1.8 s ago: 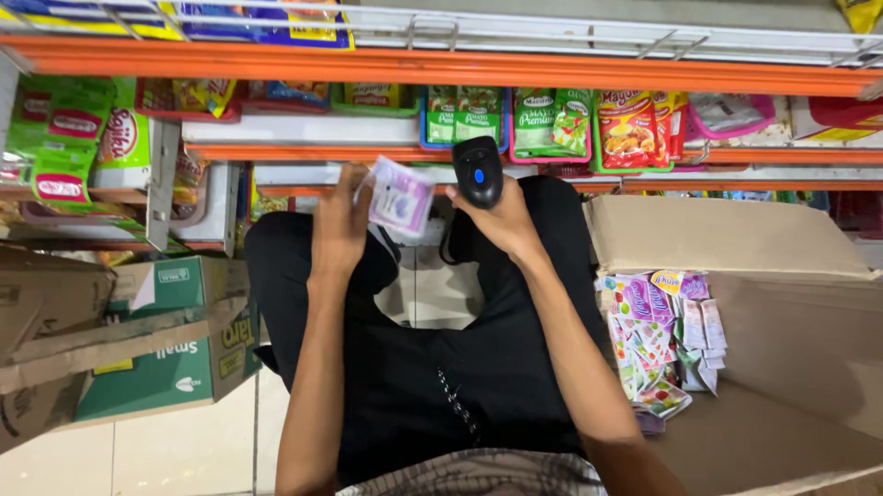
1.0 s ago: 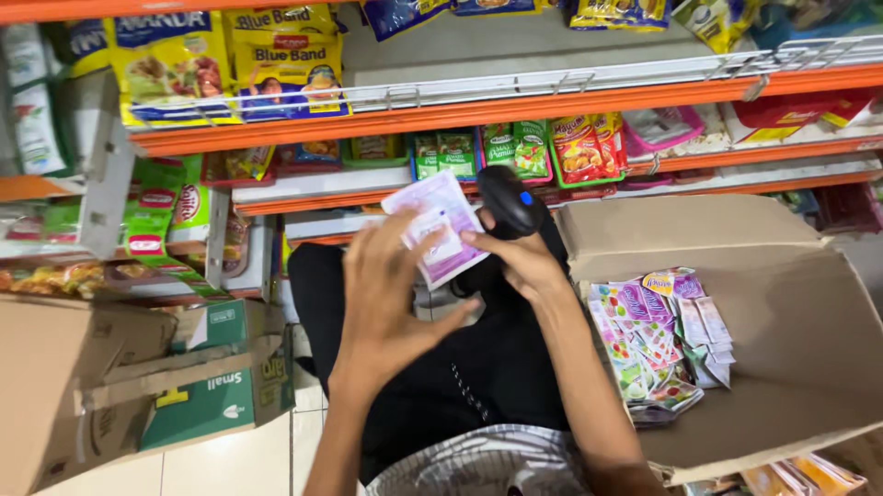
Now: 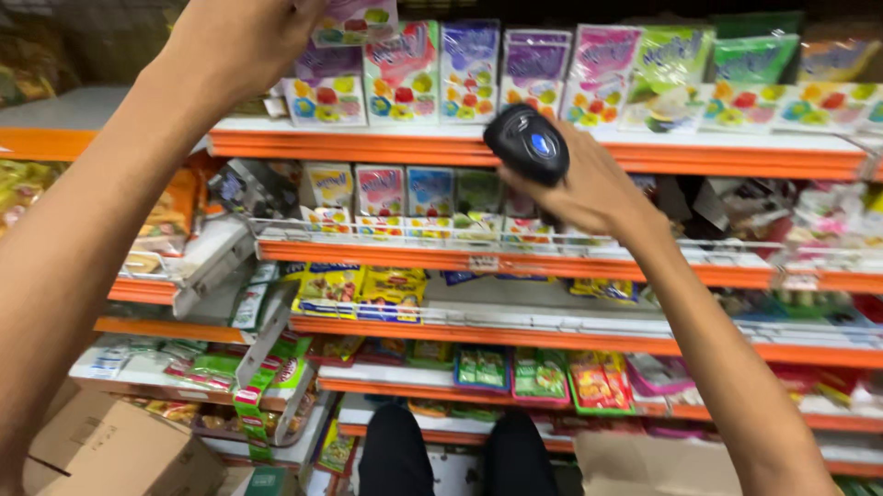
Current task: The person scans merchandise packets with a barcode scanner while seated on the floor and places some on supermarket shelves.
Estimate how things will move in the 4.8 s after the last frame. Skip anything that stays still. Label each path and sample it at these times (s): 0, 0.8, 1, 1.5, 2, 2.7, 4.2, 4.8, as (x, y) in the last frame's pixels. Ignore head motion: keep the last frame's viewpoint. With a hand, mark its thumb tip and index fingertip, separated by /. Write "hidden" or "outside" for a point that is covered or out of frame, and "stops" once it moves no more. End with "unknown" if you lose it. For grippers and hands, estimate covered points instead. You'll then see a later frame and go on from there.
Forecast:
black barcode scanner: (527, 145) (494, 183) (495, 186) (500, 192) (504, 191) (546, 218) outside outside
purple Nutrijell packet: (406, 146) (304, 40) (311, 37) (303, 19) (307, 15) (307, 15) hidden hidden
right hand: (506, 178)/(531, 129) (463, 187)/(490, 134) (460, 188)/(490, 133) (464, 192)/(496, 135) (470, 189)/(504, 135) (501, 219)/(528, 154) outside outside

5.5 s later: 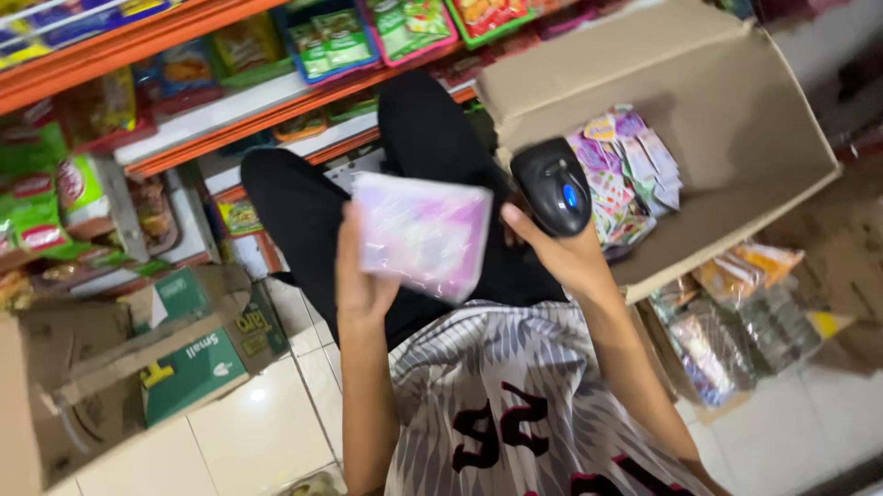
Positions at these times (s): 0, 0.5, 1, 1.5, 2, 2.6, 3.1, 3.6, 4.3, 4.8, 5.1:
black barcode scanner: (553, 187) (514, 210) (527, 162) (488, 172) (500, 158) (495, 195) (483, 207) (533, 159) (450, 134) outside hidden
purple Nutrijell packet: (421, 236) (285, 190) (323, 202) (345, 203) (363, 182) (392, 138) (409, 161) (433, 193) (366, 193) outside hidden
left hand: (374, 210)/(392, 216) (277, 203)/(293, 191) (333, 182)/(342, 185) (296, 191)/(324, 184) (326, 166)/(349, 168) (380, 130)/(374, 156) (373, 153)/(383, 170) (397, 183)/(385, 191) (324, 164)/(288, 120) unknown
right hand: (501, 214)/(511, 209) (477, 236)/(484, 237) (494, 190)/(499, 189) (458, 201)/(468, 200) (476, 186)/(490, 192) (496, 221)/(501, 203) (484, 229)/(484, 210) (500, 183)/(515, 185) (403, 201)/(405, 159) (227, 50)/outside unknown

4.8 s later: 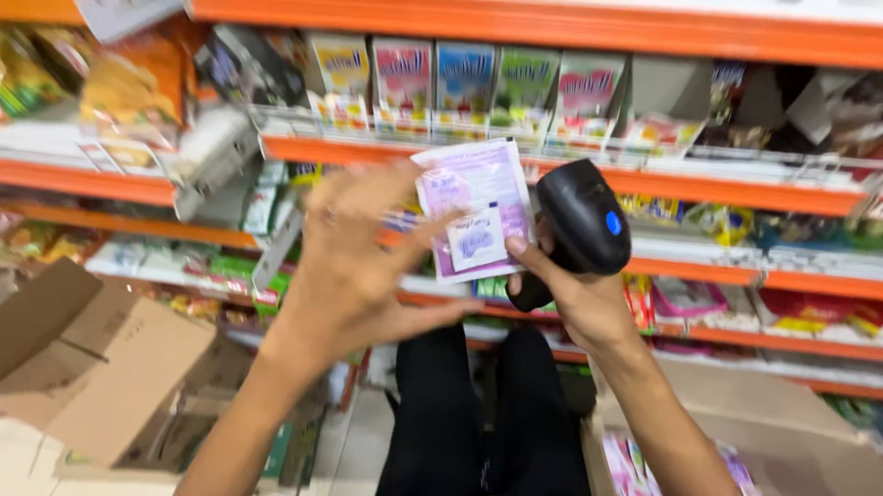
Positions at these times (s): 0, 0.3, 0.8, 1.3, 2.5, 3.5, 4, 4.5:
black barcode scanner: (582, 218) (552, 50) (413, 104) (405, 98) (380, 64) (515, 213) outside (736, 443)
purple Nutrijell packet: (476, 209) outside outside outside outside hidden hidden hidden
left hand: (454, 255)/(448, 201) (320, 30)/outside outside outside outside (344, 5)/outside outside outside
right hand: (510, 252)/(536, 241) (495, 101)/(510, 60) (418, 135)/(424, 65) (409, 112)/(413, 59) (374, 50)/(386, 8) (493, 197)/(509, 169) outside (715, 453)/(737, 466)

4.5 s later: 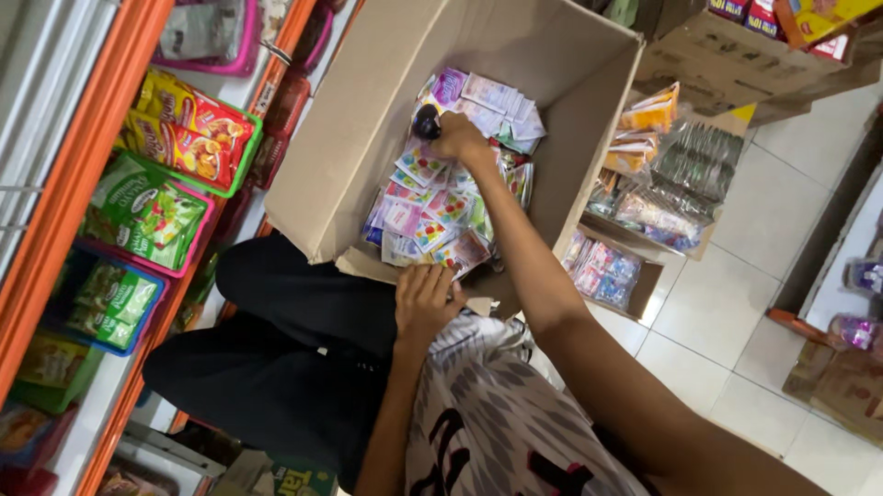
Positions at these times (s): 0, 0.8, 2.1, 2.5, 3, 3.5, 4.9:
black barcode scanner: (426, 123) (454, 138) (258, 285) (258, 302) (259, 304) (265, 303) (242, 379)
purple Nutrijell packet: hidden (424, 172) outside (139, 416) (208, 367) (120, 439) (215, 388)
left hand: (458, 279)/(451, 269) (451, 272)/(434, 253) (52, 477)/(70, 466) (115, 408)/(131, 410) (160, 390)/(160, 385) (135, 416)/(150, 413) (166, 397)/(175, 393)
right hand: (427, 152)/(444, 137) (448, 183)/(454, 164) (240, 310)/(253, 313) (237, 330)/(243, 332) (243, 334)/(252, 332) (247, 333)/(258, 331) (238, 404)/(241, 386)

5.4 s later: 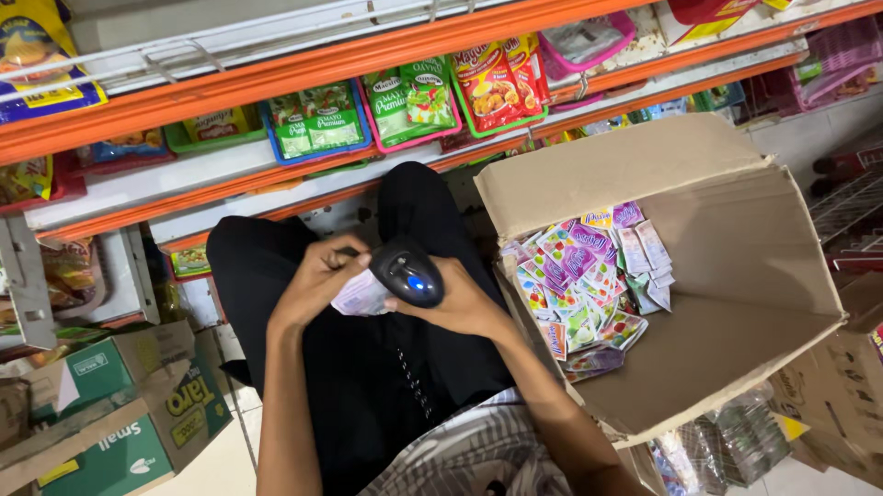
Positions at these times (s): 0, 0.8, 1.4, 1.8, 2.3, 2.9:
black barcode scanner: (407, 274) (455, 210) (446, 207) (449, 190) hidden hidden
purple Nutrijell packet: (362, 291) (399, 231) (387, 220) (265, 211) hidden hidden
left hand: (371, 261)/(371, 270) (393, 275)/(382, 209) (388, 268)/(372, 207) (281, 300)/(212, 222) unknown
right hand: (393, 298)/(399, 274) (419, 231)/(430, 202) (406, 235)/(413, 202) (369, 234)/(372, 163) unknown

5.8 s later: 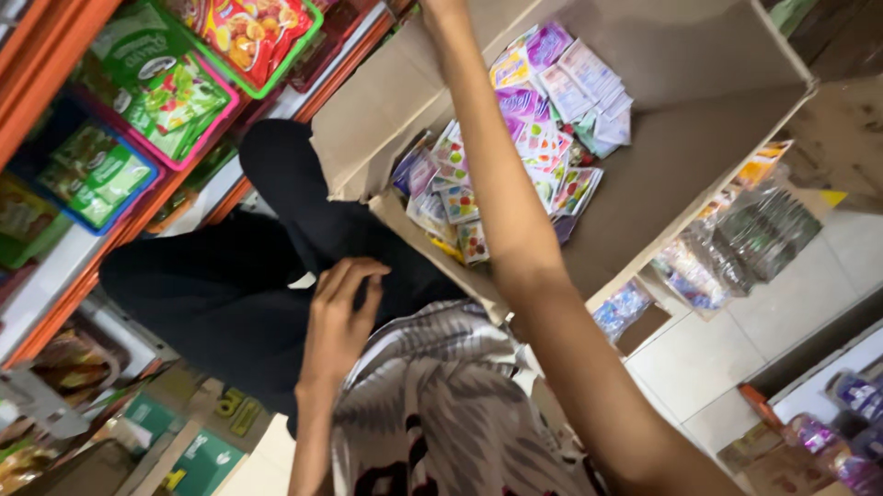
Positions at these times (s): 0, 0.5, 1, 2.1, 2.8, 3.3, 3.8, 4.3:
pink plastic basket: hidden hidden (362, 4) outside outside outside outside outside
white and green sachet: hidden hidden hidden hidden hidden hidden outside (305, 11)
left hand: (378, 281)/(381, 270) (408, 266)/(411, 253) (348, 15)/outside outside (357, 1)/outside outside (317, 1)/outside (275, 19)/outside

